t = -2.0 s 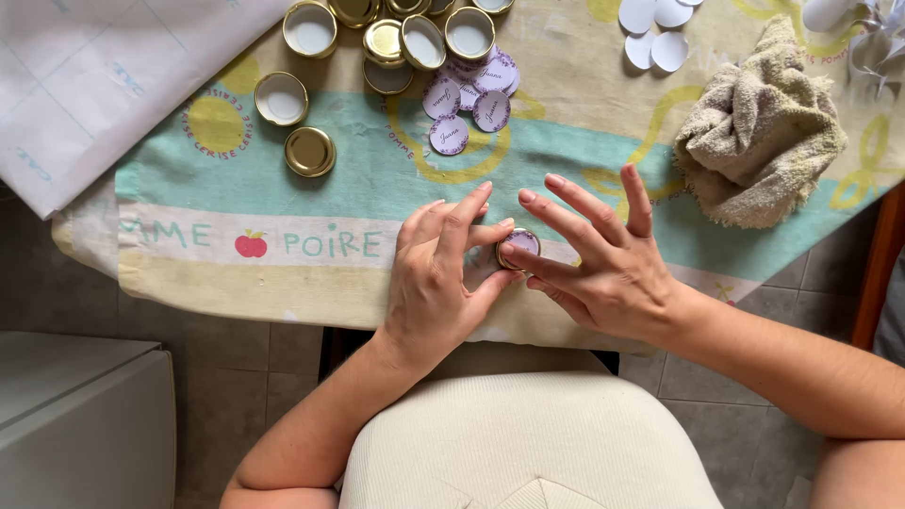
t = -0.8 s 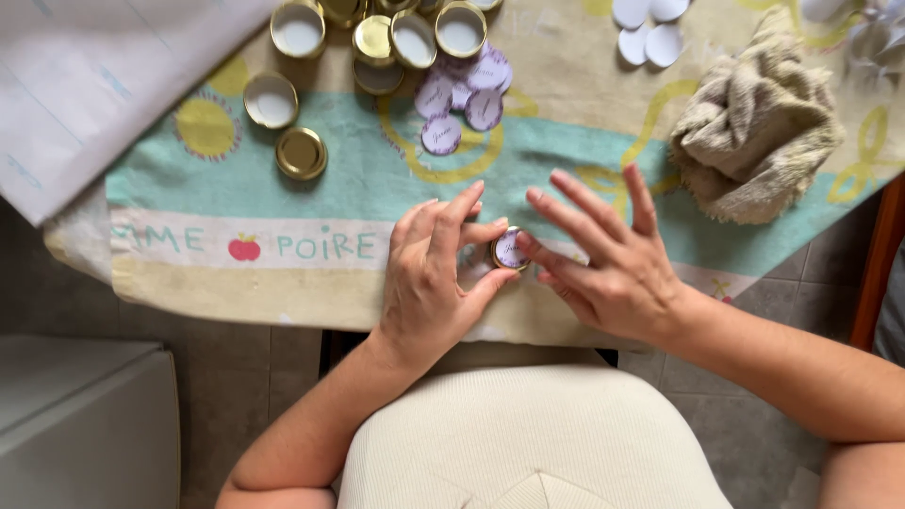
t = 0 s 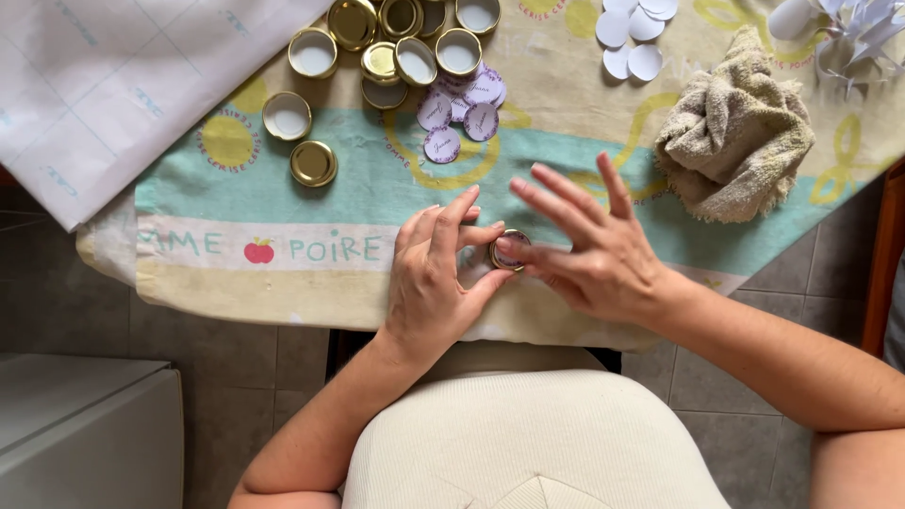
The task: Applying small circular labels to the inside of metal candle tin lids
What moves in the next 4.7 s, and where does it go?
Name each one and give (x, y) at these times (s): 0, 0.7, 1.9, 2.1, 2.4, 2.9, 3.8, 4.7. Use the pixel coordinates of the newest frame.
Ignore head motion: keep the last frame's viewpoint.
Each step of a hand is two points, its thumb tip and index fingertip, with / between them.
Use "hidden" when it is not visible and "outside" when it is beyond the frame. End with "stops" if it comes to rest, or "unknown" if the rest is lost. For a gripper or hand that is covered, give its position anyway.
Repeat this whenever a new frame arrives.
gold lid with purple label: (511, 249) (510, 251) outside outside stops
gold metal lid: (414, 61) (414, 61) (414, 61) (414, 61) (422, 62) (507, 177) hidden (528, 261)
beige cloth rag: (735, 133) (735, 133) (735, 133) (735, 133) (735, 133) (742, 125) (764, 122) (741, 125)
left hand: (515, 274)/(475, 193) (520, 273)/(479, 194) outside outside (412, 78)/(415, 70) (484, 184)/(484, 170) (697, 141)/(700, 151) (533, 243)/(526, 225)
right hand: (525, 267)/(496, 246) (552, 269)/(522, 246) (571, 245)/(556, 237) (576, 243)/(562, 235) (577, 238)/(564, 231) (695, 127)/(701, 109) (729, 203)/(749, 139) (519, 140)/(526, 114)

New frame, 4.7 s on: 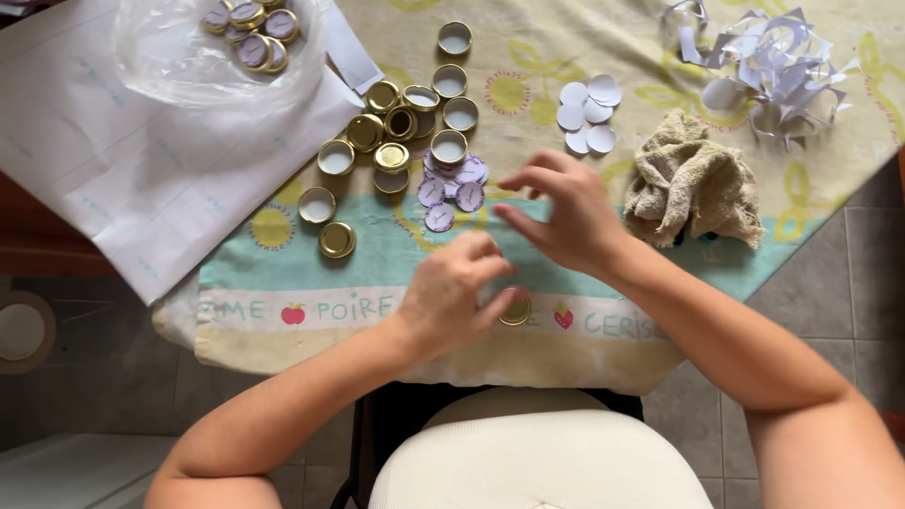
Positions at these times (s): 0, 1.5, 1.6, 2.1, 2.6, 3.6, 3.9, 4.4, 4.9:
round purple label: (470, 197) (519, 210) (520, 214) (528, 226) stops
left hand: (516, 290)/(509, 276) (517, 221)/(515, 195) (518, 226)/(513, 200) (514, 226)/(516, 206) (516, 228)/(518, 208) (510, 231)/(517, 212) stops
right hand: (498, 209)/(501, 189) (526, 203)/(523, 207) (523, 207)/(521, 215) (532, 207)/(527, 220) (533, 209)/(526, 219) (527, 219)/(524, 210) stops

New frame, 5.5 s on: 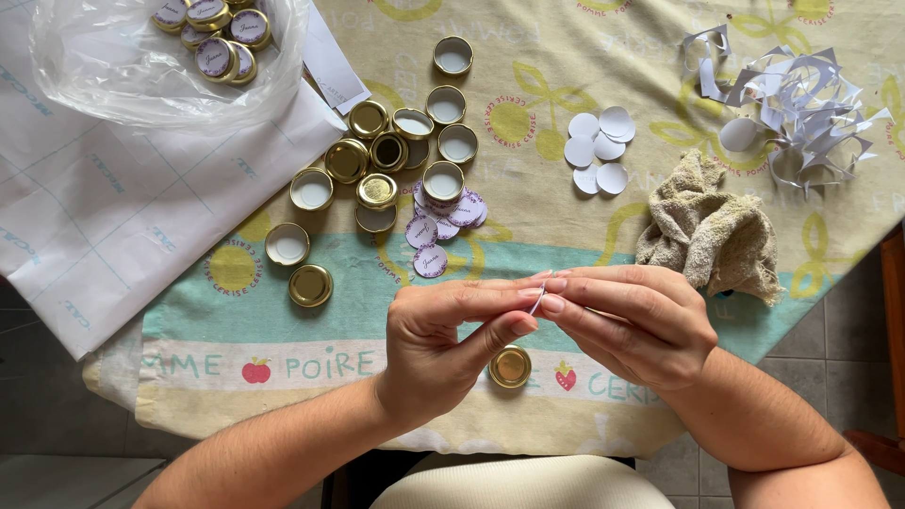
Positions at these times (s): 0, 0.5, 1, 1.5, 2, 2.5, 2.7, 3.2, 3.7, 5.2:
round purple label: (537, 298) (539, 299) (534, 296) (531, 282) (532, 277) (533, 268) (531, 268) (550, 286) stops
left hand: (527, 326)/(534, 303) (528, 329)/(534, 305) (535, 329)/(529, 303) (550, 324)/(521, 273) (523, 291)/(505, 243) (530, 313)/(528, 260) (517, 294)/(532, 262) (533, 317)/(547, 293) (532, 318)/(545, 295) (531, 323)/(544, 301)
right hand: (546, 307)/(548, 297) (548, 309)/(547, 299) (544, 306)/(553, 298) (555, 283)/(548, 276) (552, 280)/(552, 270) (534, 295)/(543, 286) (539, 293)/(545, 279) (555, 298)/(563, 284) stops

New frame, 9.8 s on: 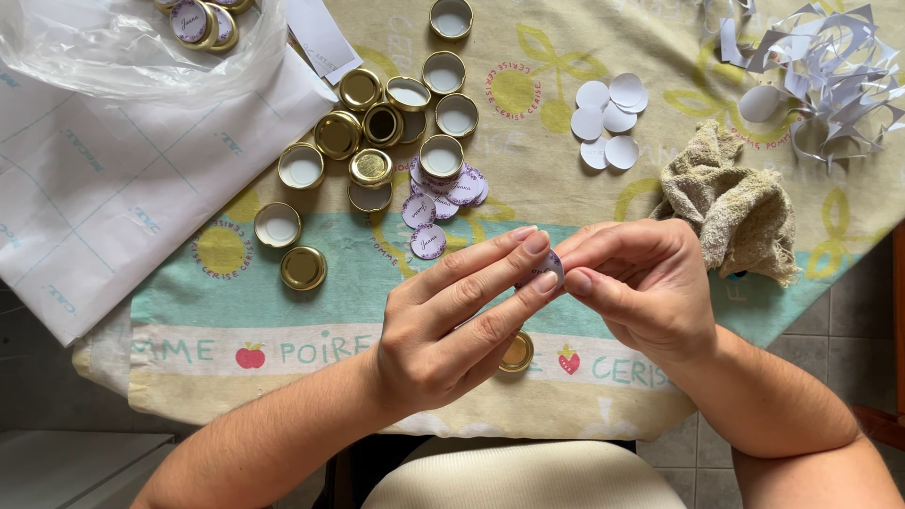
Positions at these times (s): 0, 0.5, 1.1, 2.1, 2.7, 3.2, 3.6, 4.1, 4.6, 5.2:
left hand: (514, 314)/(551, 281) (515, 312)/(551, 279) (517, 314)/(551, 279) (533, 296)/(547, 276) stops

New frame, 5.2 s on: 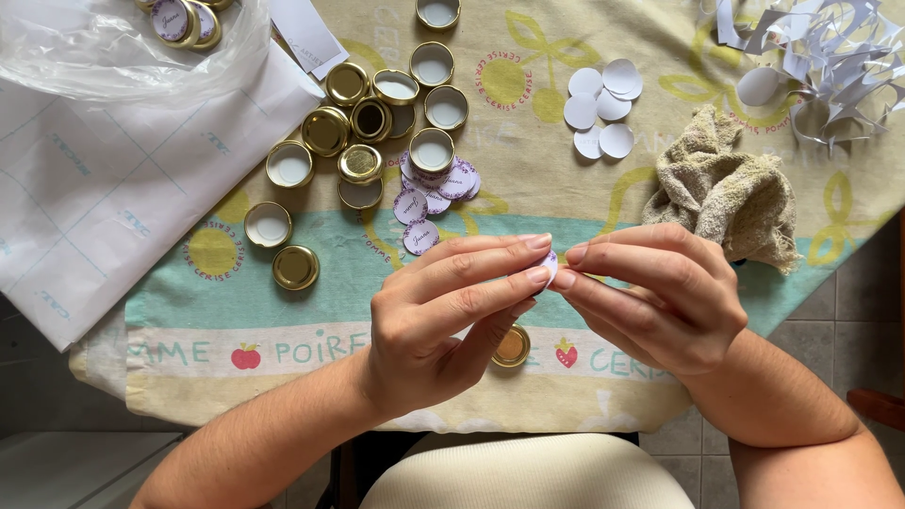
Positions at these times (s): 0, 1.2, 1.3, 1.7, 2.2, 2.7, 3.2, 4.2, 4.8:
round purple label: (546, 269) (529, 255) (529, 255) (529, 256) (532, 258) (540, 245) (500, 212) (521, 342) (509, 351)
white round label backing: hidden hidden hidden hidden hidden (546, 244) (611, 102) (611, 102) hidden
left hand: (523, 294)/(548, 276) (508, 296)/(538, 264) (509, 293)/(538, 264) (508, 296)/(538, 264) (508, 303)/(540, 264) (529, 276)/(531, 259) (470, 218)/(477, 218) (502, 395)/(486, 330) (509, 378)/(498, 358)
right hand: (572, 284)/(559, 274) (558, 267)/(552, 260) (559, 266)/(553, 258) (560, 268)/(550, 259) (555, 267)/(554, 267) (540, 259)/(553, 266) (665, 115)/(690, 69) (539, 349)/(543, 346) (526, 352)/(533, 349)

